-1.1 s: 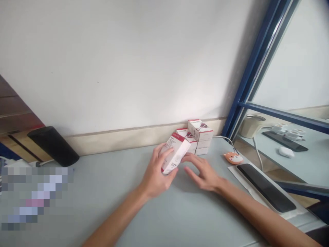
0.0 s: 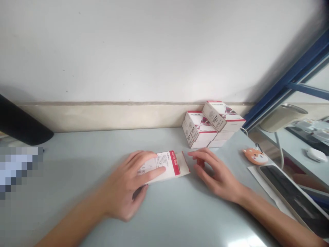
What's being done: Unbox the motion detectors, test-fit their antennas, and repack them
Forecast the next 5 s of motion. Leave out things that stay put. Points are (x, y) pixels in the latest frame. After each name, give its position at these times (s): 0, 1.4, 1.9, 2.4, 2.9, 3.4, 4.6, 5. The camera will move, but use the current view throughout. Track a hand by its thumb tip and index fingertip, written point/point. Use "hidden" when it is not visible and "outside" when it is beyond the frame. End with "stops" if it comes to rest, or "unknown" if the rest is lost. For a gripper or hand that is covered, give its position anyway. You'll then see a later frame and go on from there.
red and white detector box: (162, 167) (165, 169) (165, 169) (163, 168) (162, 169) (162, 169) (172, 185) (164, 169)
white mounting bracket: hidden hidden hidden hidden (185, 179) (198, 159) stops
small clear packet of screws: hidden hidden (185, 165) (201, 153) stops
left hand: (143, 182)/(164, 172) (146, 185)/(168, 171) (145, 183)/(170, 170) (142, 183)/(165, 170) (144, 183)/(164, 169) (144, 183)/(163, 169) (151, 196)/(176, 182) (142, 185)/(163, 161)
right hand: (198, 166)/(189, 155) (193, 181)/(178, 174) (198, 177)/(190, 175) (200, 162)/(196, 157) (189, 183)/(187, 178) (208, 155)/(202, 148) (185, 194)/(188, 193) (197, 172)/(191, 172)

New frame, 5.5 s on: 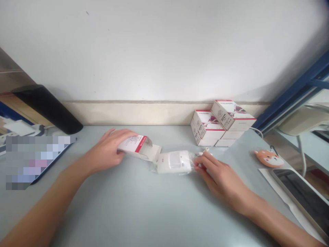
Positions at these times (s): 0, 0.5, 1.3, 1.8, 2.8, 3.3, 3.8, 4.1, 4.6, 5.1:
red and white detector box: (138, 146) (129, 141) stops
white motion detector with antenna: (174, 163) (177, 166) (164, 167) (158, 167) (173, 189) (172, 190) (170, 187) (166, 183) (161, 181) (160, 182)
clear plastic wrapping bag: (176, 163) (181, 164) (203, 117) (180, 139) stops
left hand: (119, 148)/(137, 137) (169, 182)/(173, 153) (171, 184)/(164, 145) (154, 156)/(163, 144) (161, 177)/(179, 182) (161, 180)/(178, 179) (160, 175)/(179, 183) (161, 168)/(173, 190) (155, 170)/(172, 180) (153, 174)/(173, 179)
right hand: (201, 167)/(197, 169) (202, 168)/(197, 168) (245, 118)/(243, 113) (190, 150)/(185, 139) (238, 127)/(236, 133) (260, 123)/(260, 122) (257, 115)/(249, 140) (268, 111)/(257, 135) (293, 104)/(265, 128) (280, 112)/(245, 122)

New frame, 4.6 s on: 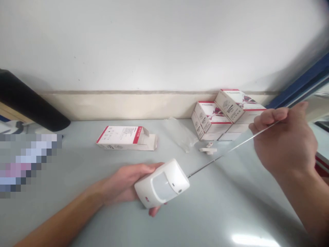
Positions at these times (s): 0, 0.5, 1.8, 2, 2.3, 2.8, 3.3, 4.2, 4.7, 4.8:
white motion detector with antenna: (162, 185) (162, 185) (169, 184) (155, 160) (150, 156) (153, 160) (157, 170) (161, 175) (182, 172) (182, 176)
clear plastic wrapping bag: (182, 135) (182, 135) (182, 135) (182, 135) (184, 141) (196, 137) (193, 143) (183, 148) (196, 147) (196, 154)
left hand: (156, 171)/(175, 183) (154, 177)/(176, 181) (157, 170)/(175, 177) (147, 155)/(165, 159) (142, 152)/(157, 152) (143, 154)/(160, 157) (146, 160)/(167, 166) (152, 164)/(170, 159) (162, 172)/(175, 161) (165, 176)/(175, 161)
right hand: (322, 91)/(283, 121) (309, 101)/(258, 115) (199, 171)/(184, 161) (197, 157)/(189, 147) (201, 152)/(193, 150) (229, 135)/(223, 133) (225, 139)/(222, 143) (217, 152)/(225, 130) (192, 176)/(187, 169) (192, 179)/(188, 169)

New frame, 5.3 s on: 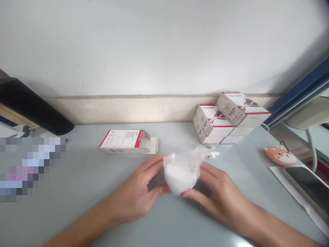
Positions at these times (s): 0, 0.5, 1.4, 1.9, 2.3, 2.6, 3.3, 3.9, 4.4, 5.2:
red and white detector box: (126, 141) (126, 141) (126, 141) (126, 141) (126, 141) (126, 141) (126, 141) (126, 141) (126, 139) (146, 150)
white motion detector with antenna: (181, 176) (175, 190) (159, 159) (166, 163) (173, 164) (172, 172) (170, 162) (175, 208) (192, 156) (191, 157)
clear plastic wrapping bag: (184, 169) (176, 188) (164, 163) (168, 164) (174, 164) (174, 172) (169, 161) (176, 208) (190, 153) (189, 155)
left hand: (168, 185)/(175, 161) (174, 197)/(176, 161) (156, 160)/(165, 146) (169, 178)/(154, 137) (169, 181)/(159, 154) (164, 170)/(167, 155) (162, 170)/(162, 183) (166, 178)/(148, 213) (146, 154)/(147, 147) (155, 163)/(155, 162)
right hand: (183, 193)/(182, 179) (182, 196)/(179, 179) (196, 175)/(190, 159) (192, 165)/(193, 175) (199, 158)/(197, 162) (199, 165)/(200, 174) (199, 168)/(198, 175) outside/(188, 188) (199, 171)/(195, 146) (197, 188)/(199, 154)

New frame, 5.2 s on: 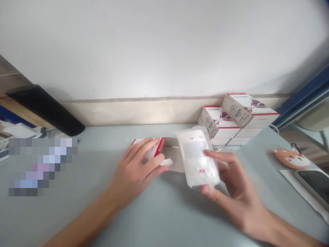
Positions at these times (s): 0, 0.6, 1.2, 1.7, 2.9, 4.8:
red and white detector box: (153, 151) (160, 179) (161, 183) (163, 180) (178, 179) (184, 185)
white motion detector with antenna: (197, 158) (199, 169) (199, 169) (195, 169) (172, 177) (186, 184)
clear plastic wrapping bag: (196, 156) (199, 167) (206, 166) (206, 170) (173, 178) (188, 184)
left hand: (161, 164)/(162, 162) (175, 192)/(189, 199) (166, 195)/(167, 178) (175, 195)/(178, 184) (177, 203)/(173, 190) (180, 201)/(176, 207)
right hand: (203, 188)/(205, 156) (192, 194)/(195, 170) (198, 206)/(190, 188) (202, 204)/(177, 196) (225, 189)/(209, 178) (258, 196)/(242, 180)

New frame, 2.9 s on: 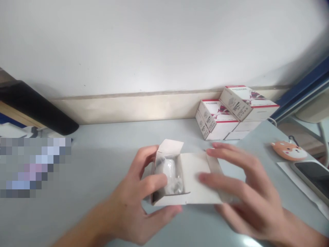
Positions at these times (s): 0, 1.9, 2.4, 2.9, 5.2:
red and white detector box: (174, 177) (183, 178) (185, 177) (187, 176) hidden
white motion detector with antenna: (169, 174) (183, 181) (184, 178) (185, 176) hidden
clear plastic wrapping bag: (170, 175) (185, 180) (188, 178) (190, 176) hidden
left hand: (174, 200)/(169, 187) (177, 198)/(173, 205) unknown
right hand: (222, 184)/(206, 174) (257, 191)/(241, 177) (221, 194)/(218, 196) (222, 179)/(215, 184) (234, 210)/(222, 202)

